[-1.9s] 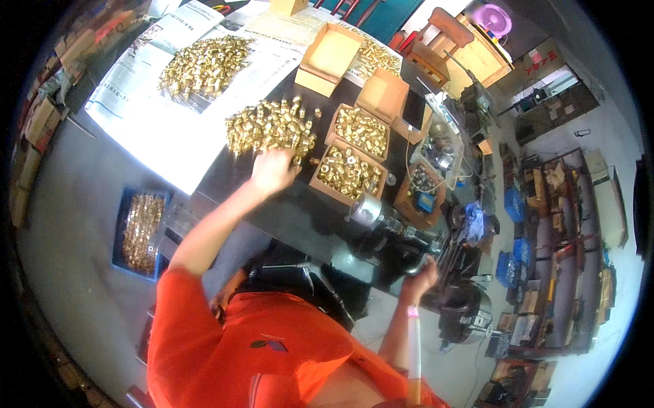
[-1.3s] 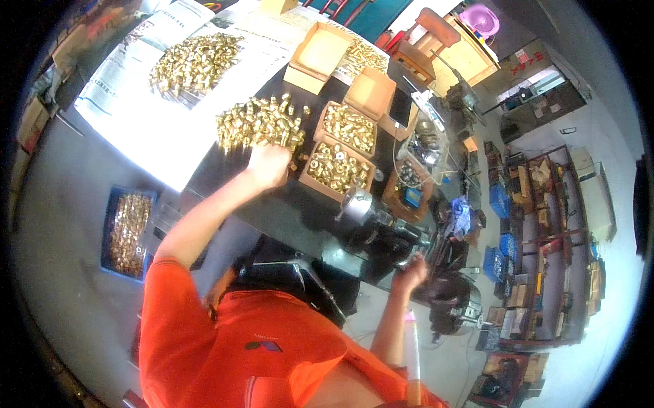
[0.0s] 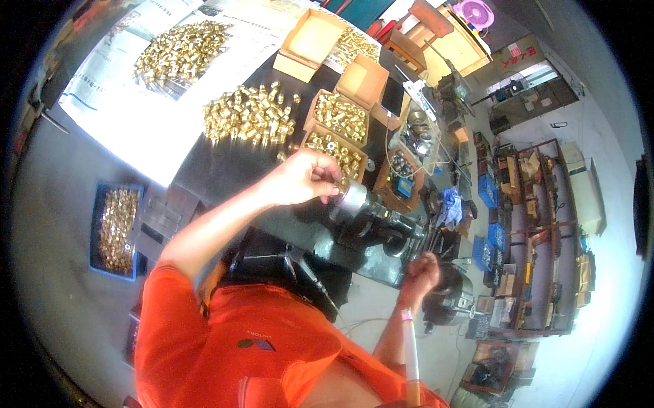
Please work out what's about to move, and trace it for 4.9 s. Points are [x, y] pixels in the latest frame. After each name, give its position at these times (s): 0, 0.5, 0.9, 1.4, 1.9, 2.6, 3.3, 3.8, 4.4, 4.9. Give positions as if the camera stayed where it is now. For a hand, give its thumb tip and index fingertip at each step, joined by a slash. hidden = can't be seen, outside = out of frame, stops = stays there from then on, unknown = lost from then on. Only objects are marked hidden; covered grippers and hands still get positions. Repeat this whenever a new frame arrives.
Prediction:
small brass fitting: hidden hidden hidden hidden hidden hidden [307, 166] [342, 186] stops
metal crank handle: [422, 262] [422, 221] [409, 247] [439, 235] [415, 227] [407, 253] [408, 250] [409, 256] [432, 215] [409, 244]
left hand: [337, 191]/[339, 186] [340, 190]/[341, 186] [337, 193]/[339, 187] [338, 184]/[335, 183] [338, 177]/[336, 180] [282, 155]/[273, 148] [309, 175]/[309, 169] [335, 189]/[339, 184] [336, 193]/[344, 186] [341, 181]/[336, 188]
right hand: [433, 257]/[427, 255] [426, 217]/[422, 211] [410, 241]/[407, 233] [452, 231]/[447, 228] [416, 223]/[413, 219] [413, 247]/[409, 244] [412, 244]/[407, 242] [418, 252]/[411, 249] [438, 212]/[433, 207] [411, 240]/[407, 232]

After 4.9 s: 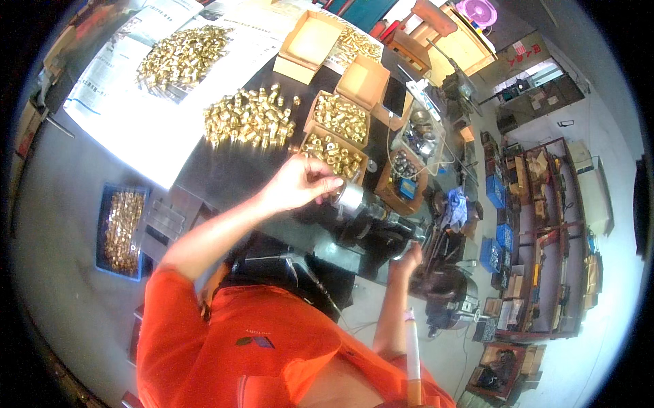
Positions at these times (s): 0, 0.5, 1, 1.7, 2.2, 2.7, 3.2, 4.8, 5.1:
small brass fitting: [338, 188] [337, 188] [337, 186] [332, 188] [335, 178] [262, 142] hidden hidden hidden
small brass fitting: hidden hidden hidden hidden hidden hidden [292, 149] [339, 188] [337, 189]
metal crank handle: [413, 246] [411, 259] [421, 261] [444, 243] [414, 244] [409, 248] [410, 249] [422, 226] [412, 247]
left hand: [338, 182]/[334, 189] [339, 180]/[329, 191] [339, 177]/[327, 192] [334, 179]/[326, 195] [334, 172]/[328, 176] [274, 148]/[272, 142] [285, 151]/[284, 147] [331, 195]/[339, 186] [332, 195]/[336, 188]
right hand: [414, 241]/[411, 233] [418, 253]/[413, 251] [426, 256]/[422, 254] [456, 242]/[449, 238] [417, 237]/[411, 231] [414, 244]/[410, 242] [415, 244]/[411, 242] [428, 218]/[424, 213] [413, 239]/[410, 230]

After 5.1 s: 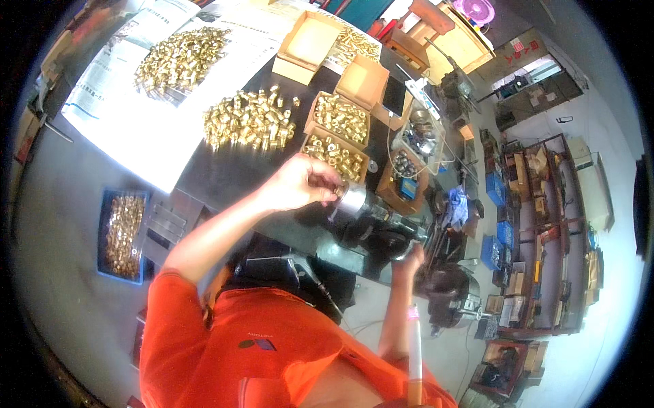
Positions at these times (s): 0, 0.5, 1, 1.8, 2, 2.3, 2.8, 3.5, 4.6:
small brass fitting: [340, 191] [340, 189] [337, 186] [268, 140] hidden hidden hidden hidden hidden
small brass fitting: hidden hidden hidden hidden hidden hidden [296, 165] [341, 187] [341, 189]
metal crank handle: [414, 247] [446, 234] [420, 228] [411, 248] [414, 246] [411, 248] [411, 253] [415, 262] [412, 253]
left hand: [335, 196]/[340, 189] [337, 186]/[337, 187] [336, 178]/[333, 182] [279, 144]/[275, 140] [271, 154]/[268, 146] [275, 149]/[275, 146] [296, 176]/[296, 168] [331, 193]/[338, 188] [332, 199]/[337, 190]
right hand: [415, 239]/[412, 230] [457, 231]/[452, 228] [421, 221]/[417, 219] [418, 246]/[413, 243] [418, 238]/[414, 235] [414, 244]/[411, 238] [416, 247]/[411, 245] [423, 258]/[418, 255] [421, 249]/[416, 247]

